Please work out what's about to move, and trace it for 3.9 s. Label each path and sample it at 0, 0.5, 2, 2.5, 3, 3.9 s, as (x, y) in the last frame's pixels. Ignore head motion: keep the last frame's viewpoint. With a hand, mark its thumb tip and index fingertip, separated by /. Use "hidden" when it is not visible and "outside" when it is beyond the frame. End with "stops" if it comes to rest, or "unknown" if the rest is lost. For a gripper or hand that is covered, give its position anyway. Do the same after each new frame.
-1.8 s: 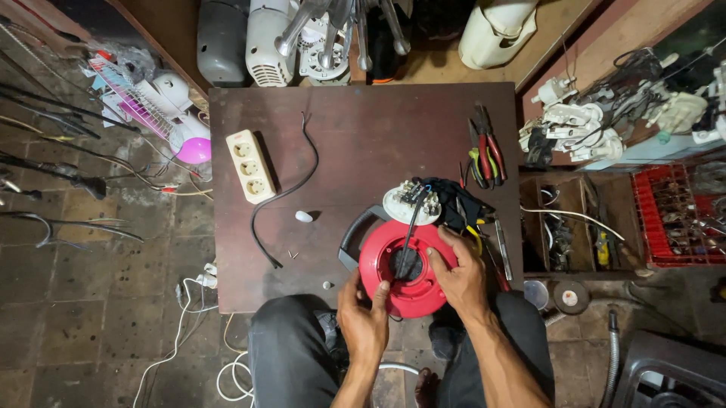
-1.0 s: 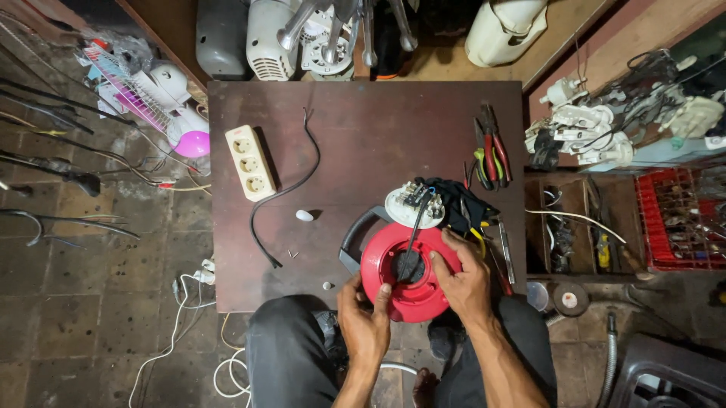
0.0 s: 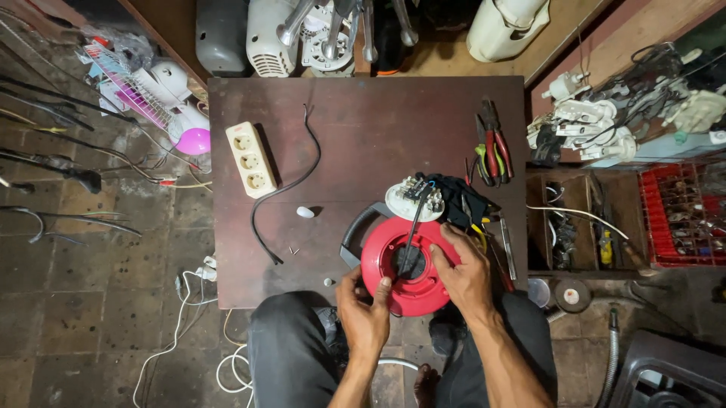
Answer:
left hand: (387, 279)/(365, 270) (390, 284)/(368, 277) (389, 276)/(360, 253) (380, 267)/(360, 252) (382, 262)/(360, 248) (381, 260)/(361, 243)

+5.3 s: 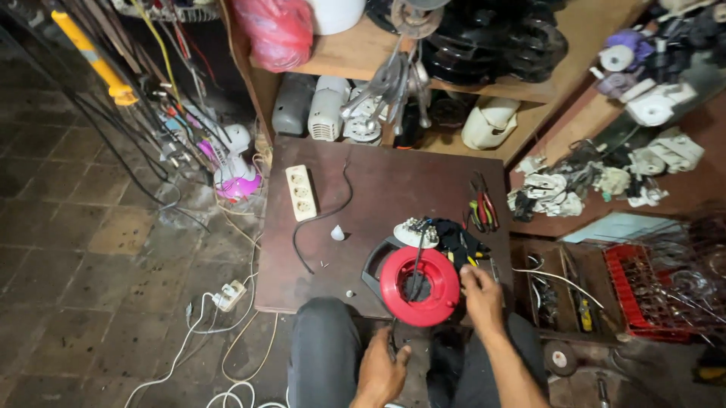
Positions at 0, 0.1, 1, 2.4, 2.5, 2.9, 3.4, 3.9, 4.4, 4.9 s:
red cable reel with dark gray handle: (417, 286) (417, 285) (420, 284) (415, 291) (415, 291) (418, 291) (415, 282) (426, 266) (417, 277) (413, 274)
round white socket plate: (416, 233) (416, 233) (448, 224) (468, 255) (467, 254) (448, 230) (423, 227) stops
left hand: (408, 348)/(391, 329) (405, 344)/(394, 330) (397, 326)/(395, 319) (401, 330)/(396, 335) (401, 329)/(395, 334) (403, 323)/(386, 320) (399, 319)/(391, 319) (426, 294)/(405, 269) (422, 290)/(392, 279) (422, 286)/(392, 280)
right hand: (465, 272)/(463, 267) (463, 255)/(456, 261) (467, 237)/(468, 231) (476, 276)/(479, 271) (476, 273)/(478, 268) (462, 239)/(464, 234) (420, 293)/(403, 287) (425, 272)/(417, 264) (420, 279)/(418, 282) (422, 280)/(424, 285)

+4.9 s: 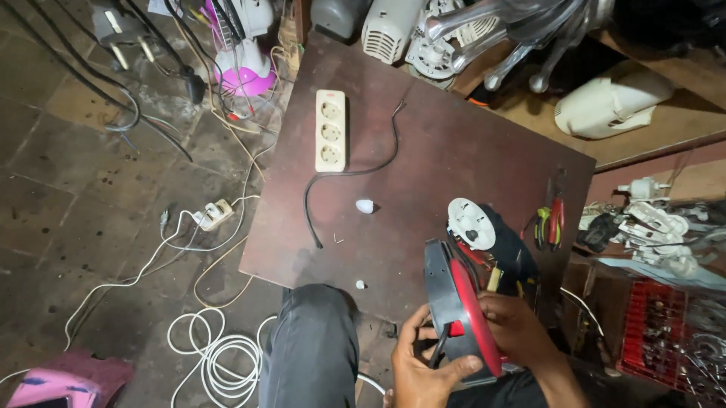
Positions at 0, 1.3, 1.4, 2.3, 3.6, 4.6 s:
left hand: (481, 354)/(428, 306) (454, 338)/(413, 298) (453, 341)/(419, 297) (457, 353)/(413, 295) (447, 364)/(417, 303) (445, 361)/(405, 357)
right hand: (468, 319)/(470, 329) (464, 304)/(454, 311) (464, 309)/(456, 317) (467, 317)/(463, 318) (466, 320)/(461, 327) (464, 328)/(456, 327)

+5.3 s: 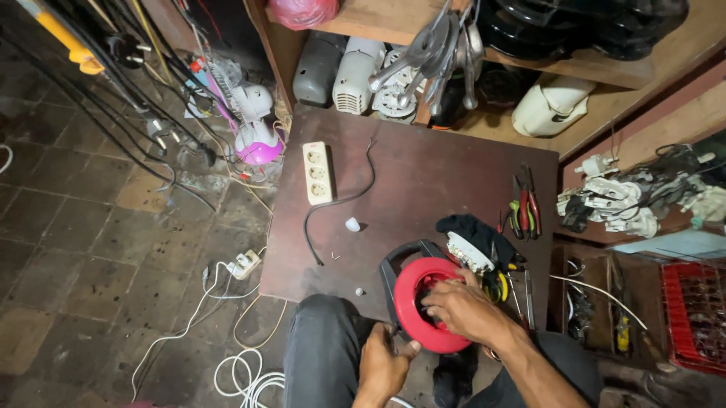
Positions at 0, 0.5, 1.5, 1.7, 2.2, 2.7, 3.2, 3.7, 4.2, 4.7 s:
round white socket plate: (470, 253) (470, 253) (470, 253) (470, 253) (463, 245) (468, 258) (472, 265) (472, 267) (467, 269) (465, 262)
left hand: (418, 345)/(398, 338) (419, 355)/(405, 347) (416, 351)/(402, 342) (413, 352)/(400, 343) (407, 349)/(400, 348) (409, 350)/(401, 345) (402, 354)/(400, 345) (441, 329)/(430, 318) (437, 318)/(429, 322) (438, 330)/(427, 317)
right hand: (433, 310)/(424, 306) (448, 317)/(432, 321) (444, 319)/(435, 325) (438, 322)/(426, 322) (481, 282)/(480, 263) (474, 303)/(477, 297) (471, 312)/(481, 312) (461, 314)/(478, 281) (449, 312)/(476, 269) (441, 306)/(477, 257)

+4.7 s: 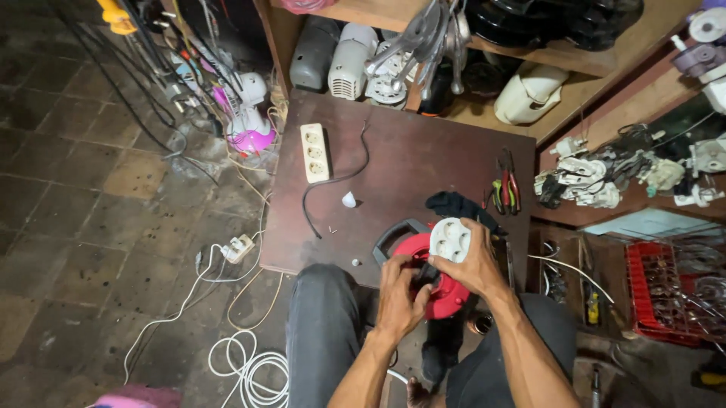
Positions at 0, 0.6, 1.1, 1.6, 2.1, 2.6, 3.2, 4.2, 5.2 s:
round white socket plate: (450, 240) (451, 243) (456, 231) (443, 236) (439, 230) (440, 242) (438, 237) (428, 250) (434, 253)
left hand: (429, 286)/(419, 276) (396, 309)/(394, 303) (399, 310)/(397, 303) (399, 310)/(395, 300) (398, 310)/(392, 299) (399, 310)/(394, 302) (403, 307)/(390, 298) (402, 308)/(398, 304) (401, 306)/(396, 301)
right hand: (431, 266)/(463, 222) (447, 246)/(475, 233) (423, 269)/(424, 274) (418, 279)/(421, 281) (414, 275)/(420, 275) (417, 283)/(423, 288) (427, 269)/(428, 265) (422, 278)/(418, 283) (427, 286)/(426, 282)

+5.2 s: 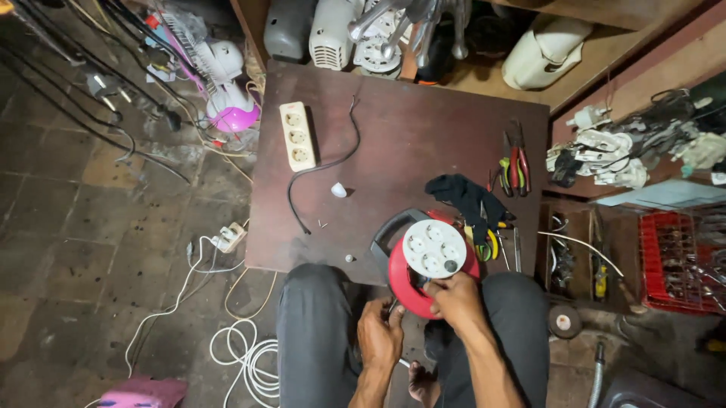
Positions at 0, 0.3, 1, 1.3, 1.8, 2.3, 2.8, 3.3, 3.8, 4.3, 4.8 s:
round white socket plate: (434, 248) (437, 251) (430, 253) (430, 254) (430, 258) (445, 266) (431, 268) (425, 272) (431, 269) stops
right hand: (427, 287)/(425, 281) (427, 285)/(443, 269) (418, 285)/(437, 275) (417, 285)/(432, 275) (434, 299)/(444, 230) (434, 295)/(442, 236) (409, 283)/(444, 240) (405, 270)/(448, 245) (414, 296)/(441, 243) (415, 295)/(442, 248) (419, 296)/(445, 247)

